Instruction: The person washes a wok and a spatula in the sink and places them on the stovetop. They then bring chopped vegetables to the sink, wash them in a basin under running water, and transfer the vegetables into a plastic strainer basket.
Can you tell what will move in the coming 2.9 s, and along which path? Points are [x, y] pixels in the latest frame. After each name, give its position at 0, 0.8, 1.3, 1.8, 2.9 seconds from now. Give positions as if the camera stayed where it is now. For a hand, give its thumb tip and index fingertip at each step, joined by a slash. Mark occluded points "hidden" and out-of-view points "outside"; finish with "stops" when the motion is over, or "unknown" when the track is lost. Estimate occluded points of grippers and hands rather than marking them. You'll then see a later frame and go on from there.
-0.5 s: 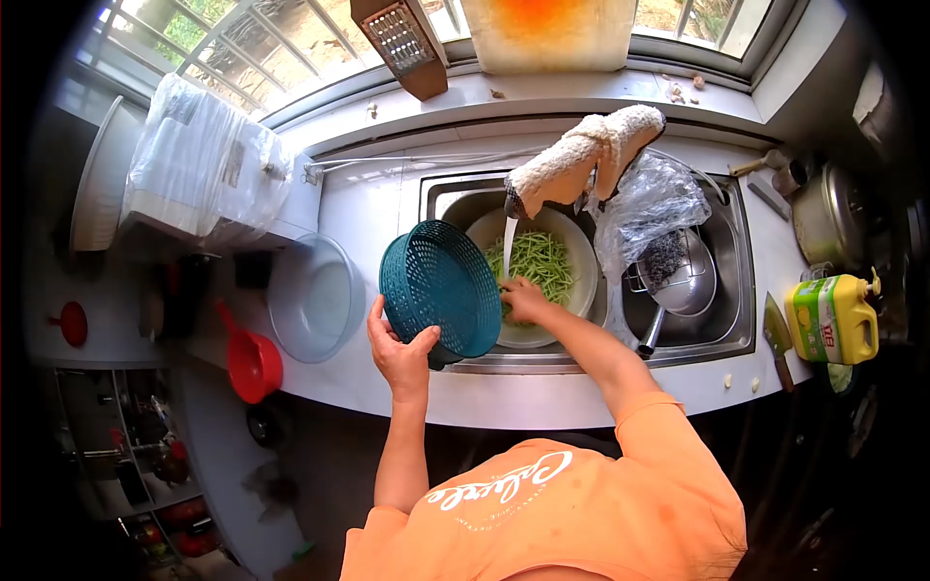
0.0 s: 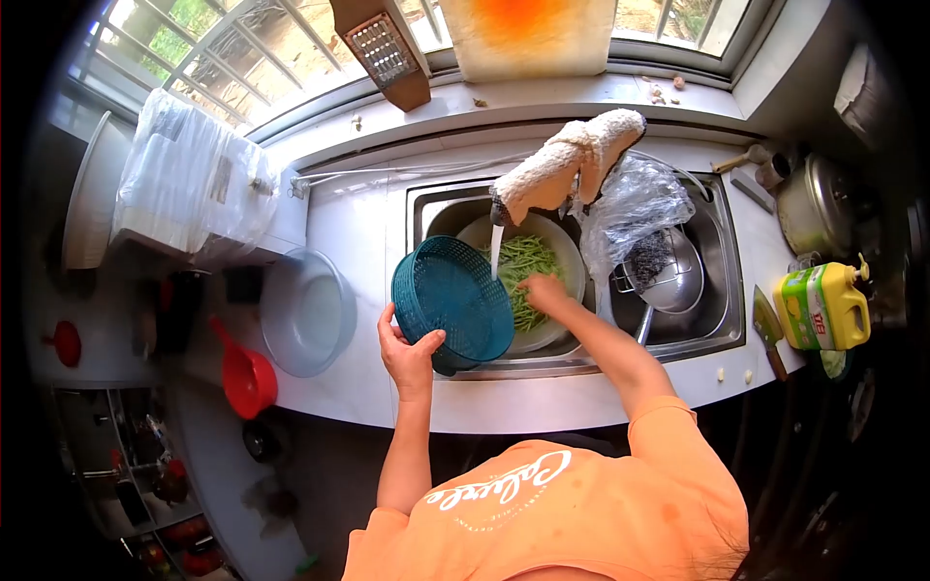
teal plastic strainer basket: [453, 304] [462, 285] [430, 278] [405, 296] [335, 338]
chopped green vegetables: [525, 273] [517, 289] [517, 289] [517, 289] [502, 286]
left hand: [440, 334]/[397, 308] [454, 327]/[414, 301] [442, 335]/[400, 307] [422, 351]/[370, 329] [349, 408]/[299, 392]
right hand: [528, 299]/[520, 287] [536, 279]/[536, 259] [532, 236]/[551, 208] [545, 263]/[572, 231] [556, 317]/[559, 312]

